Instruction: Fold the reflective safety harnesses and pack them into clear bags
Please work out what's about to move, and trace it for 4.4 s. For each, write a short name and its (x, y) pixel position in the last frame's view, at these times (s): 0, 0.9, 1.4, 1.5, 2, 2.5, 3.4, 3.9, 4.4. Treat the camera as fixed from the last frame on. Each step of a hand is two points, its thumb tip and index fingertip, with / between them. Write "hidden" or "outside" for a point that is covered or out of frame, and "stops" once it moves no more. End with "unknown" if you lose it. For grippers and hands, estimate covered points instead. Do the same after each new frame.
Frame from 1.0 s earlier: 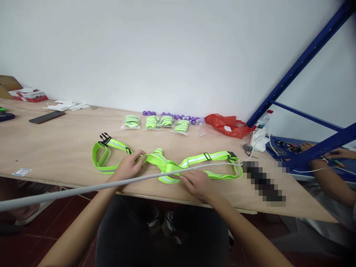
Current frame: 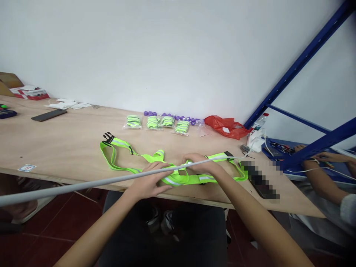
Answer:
neon green reflective safety harness: (171, 168) (166, 161) (167, 163) (168, 163) (172, 162) (173, 162) (168, 159) (166, 156) (171, 155)
left hand: (170, 185)/(175, 171) (164, 157)/(165, 164) (168, 184)/(169, 170) (168, 182)/(169, 170) (181, 153)/(173, 159) (178, 156)/(170, 165) (152, 171)/(157, 169) (148, 162)/(144, 173) (167, 155)/(160, 163)
right hand: (188, 166)/(185, 166) (178, 186)/(173, 175) (184, 172)/(182, 177) (183, 170)/(183, 173) (179, 176)/(175, 174) (191, 161)/(189, 164) (171, 141)/(170, 142) (177, 144)/(177, 138) (183, 166)/(178, 165)

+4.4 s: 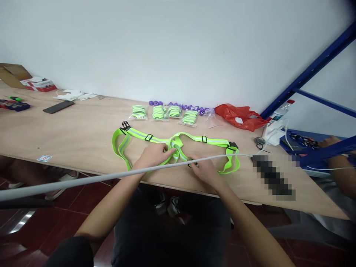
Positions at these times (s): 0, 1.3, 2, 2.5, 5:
neon green reflective safety harness: (177, 148) (173, 153) (176, 151) (178, 153) (182, 158)
left hand: (173, 149)/(166, 156) (149, 169)/(151, 164) (154, 159)/(154, 154) (149, 156)/(150, 160) (176, 179)/(177, 174)
right hand: (189, 160)/(184, 159) (192, 171)/(187, 161) (177, 170)/(171, 158) (187, 169)/(180, 168) unknown

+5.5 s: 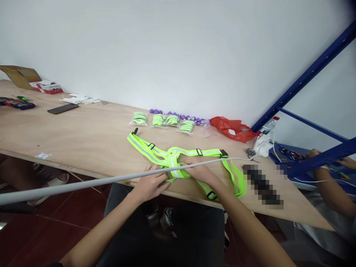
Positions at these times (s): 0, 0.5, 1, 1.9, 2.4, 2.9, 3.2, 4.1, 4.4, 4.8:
neon green reflective safety harness: (178, 162) (187, 164) (187, 164) (185, 169) (186, 169) (189, 168) (186, 167) (190, 166) (185, 169) (179, 171)
left hand: (169, 181)/(166, 182) (161, 172)/(160, 172) (155, 166)/(152, 168) (149, 155)/(147, 154) (177, 162)/(180, 156) (170, 151)/(175, 152) (162, 148)/(164, 149) (149, 146)/(147, 148) (147, 144)/(153, 136) (197, 178)/(192, 170)
right hand: (184, 166)/(188, 170) (201, 157)/(202, 164) (198, 177)/(192, 172) (205, 177)/(207, 181) (205, 174)/(216, 180) (201, 176)/(205, 175) (207, 176)/(204, 177) (250, 195)/(238, 204) (219, 187)/(214, 192) (198, 170)/(192, 166)

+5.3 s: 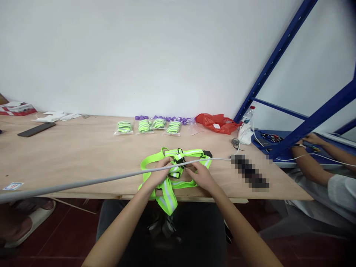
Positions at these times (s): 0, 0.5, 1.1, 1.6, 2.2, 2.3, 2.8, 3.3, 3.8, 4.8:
neon green reflective safety harness: (172, 174) (171, 173) (169, 175) (168, 174) (162, 173) (158, 174) (151, 170) (157, 152) (164, 156) (166, 159)
left hand: (174, 163)/(173, 167) (170, 161)/(173, 160) (178, 173)/(184, 157) (173, 174)/(178, 153) (151, 165)/(147, 148) (144, 164)/(138, 147) (121, 150)/(113, 136) (49, 118)/(62, 114) (92, 142)/(93, 147) (159, 149)/(153, 151)
right hand: (187, 168)/(183, 164) (180, 164)/(182, 166) (178, 160)/(185, 166) (179, 160)/(175, 160) (176, 152)/(174, 151) (177, 155)/(173, 148) (166, 152)/(166, 152) (179, 150)/(180, 146) (180, 151)/(178, 144) unknown

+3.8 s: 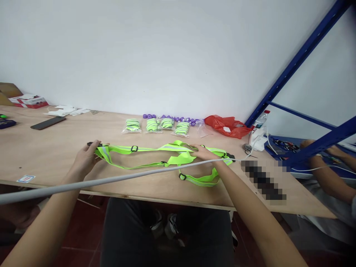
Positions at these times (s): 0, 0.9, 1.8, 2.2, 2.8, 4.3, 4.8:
neon green reflective safety harness: (172, 158) (174, 162) (178, 164) (175, 158) (177, 160) (180, 176) (168, 151)
left hand: (102, 139)/(102, 144) (168, 150)/(161, 152) (181, 150)/(181, 151) (163, 132)/(162, 127) (157, 127)/(156, 124) (189, 116)/(173, 130) (185, 36)/(182, 58)

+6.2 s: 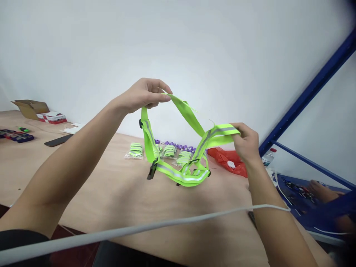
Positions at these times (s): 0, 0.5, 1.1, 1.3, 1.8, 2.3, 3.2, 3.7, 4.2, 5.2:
neon green reflective safety harness: (184, 145) (157, 159) (165, 158) (165, 160) (167, 167) (166, 165) (187, 156) (185, 168) (192, 175) (178, 176)
left hand: (166, 100)/(165, 91) (182, 92)/(177, 92) (196, 91)/(190, 90) (186, 88)/(182, 89) (144, 101)/(146, 104) (153, 98)/(153, 98) (168, 116)/(174, 107) (166, 156)/(157, 129) (166, 149)/(170, 136) (183, 112)/(191, 102)
right hand: (228, 132)/(224, 129) (201, 157)/(191, 162) (154, 180)/(160, 174) (166, 169)/(169, 171) (207, 145)/(209, 153) (216, 154)/(218, 158) (258, 157)/(247, 172) (260, 162)/(245, 172) (270, 167)/(256, 157) (225, 185)/(208, 190)

